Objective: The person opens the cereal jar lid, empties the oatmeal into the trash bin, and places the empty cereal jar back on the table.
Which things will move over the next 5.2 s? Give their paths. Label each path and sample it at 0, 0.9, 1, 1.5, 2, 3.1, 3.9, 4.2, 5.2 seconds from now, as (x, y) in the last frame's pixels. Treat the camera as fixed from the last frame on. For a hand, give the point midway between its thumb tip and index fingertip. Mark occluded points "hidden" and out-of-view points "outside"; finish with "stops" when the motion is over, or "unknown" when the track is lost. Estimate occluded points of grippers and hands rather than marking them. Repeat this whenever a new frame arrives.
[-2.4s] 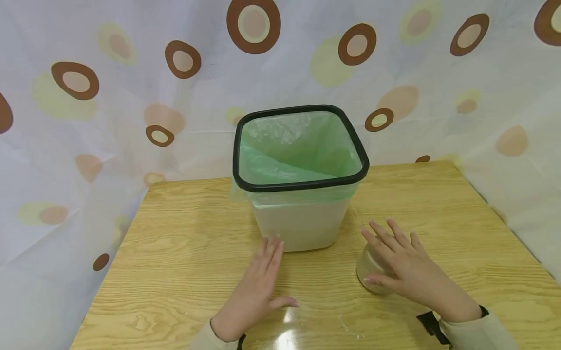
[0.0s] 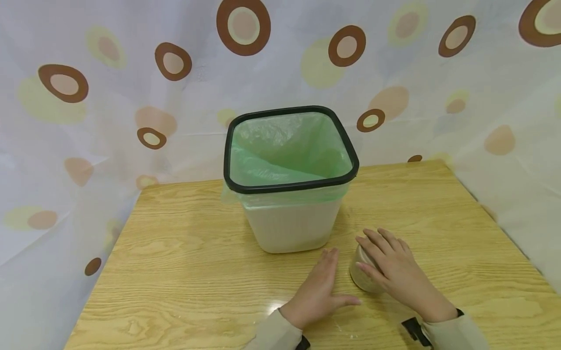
left hand: (353, 268) (365, 260) (366, 259) (372, 257) stops

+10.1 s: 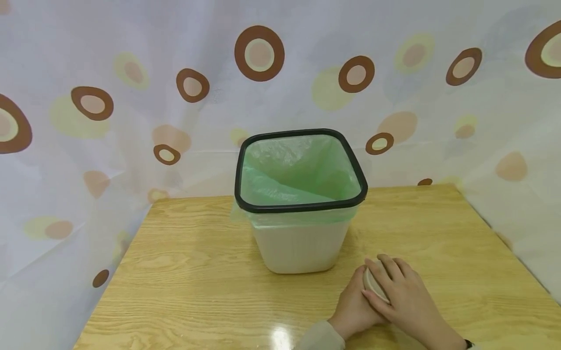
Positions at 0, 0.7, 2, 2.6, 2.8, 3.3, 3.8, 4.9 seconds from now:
round beige jar lid: (384, 282) (385, 284) (385, 284) (385, 284) (385, 284) (386, 282) (402, 275) (437, 269)
right hand: (366, 269) (364, 277) (365, 278) (365, 280) (366, 280) (368, 281) (383, 271) (420, 261)

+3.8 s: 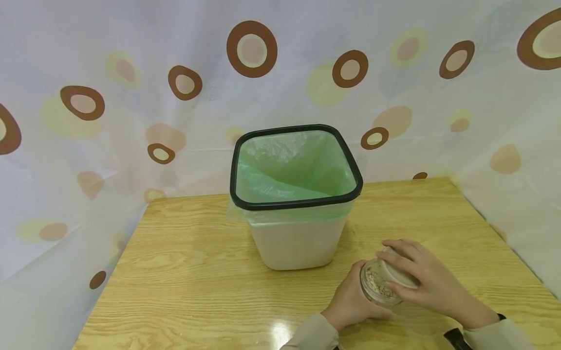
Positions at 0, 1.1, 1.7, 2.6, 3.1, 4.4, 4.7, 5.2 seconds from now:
round beige jar lid: (399, 269) (433, 262) (432, 265) (426, 268) (424, 269) (421, 273) stops
right hand: (380, 265) (416, 254) (411, 256) (405, 259) (402, 261) (401, 266) (403, 269) (403, 271)

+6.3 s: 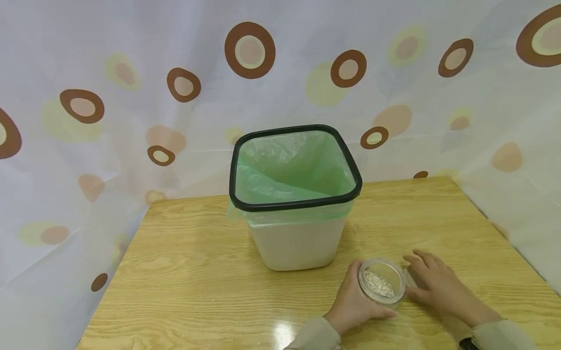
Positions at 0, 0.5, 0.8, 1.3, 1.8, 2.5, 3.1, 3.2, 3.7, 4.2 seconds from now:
clear oatmeal jar: (381, 283) (375, 283) (359, 277) (335, 273) (310, 272) (284, 270) (267, 272) (264, 273) (245, 268) (238, 267)
left hand: (385, 280) (381, 279) (367, 271) (347, 269) (322, 267) (297, 263) (281, 264) (277, 265) (259, 261) (252, 259)
right hand: (405, 271) (410, 252) (412, 242) (402, 231) (391, 219) (379, 202) (363, 183) (361, 179) (352, 164) (346, 152)

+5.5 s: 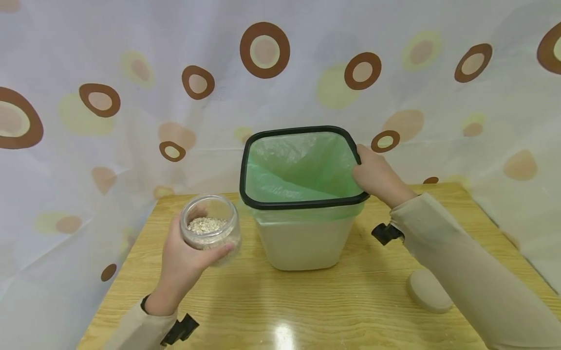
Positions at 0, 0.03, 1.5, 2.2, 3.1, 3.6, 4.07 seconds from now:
clear oatmeal jar: (211, 228) (210, 227) (215, 156) (228, 149) (247, 147) (252, 146) (254, 145)
left hand: (226, 223) (225, 221) (226, 159) (238, 149) (256, 145) (261, 144) (264, 144)

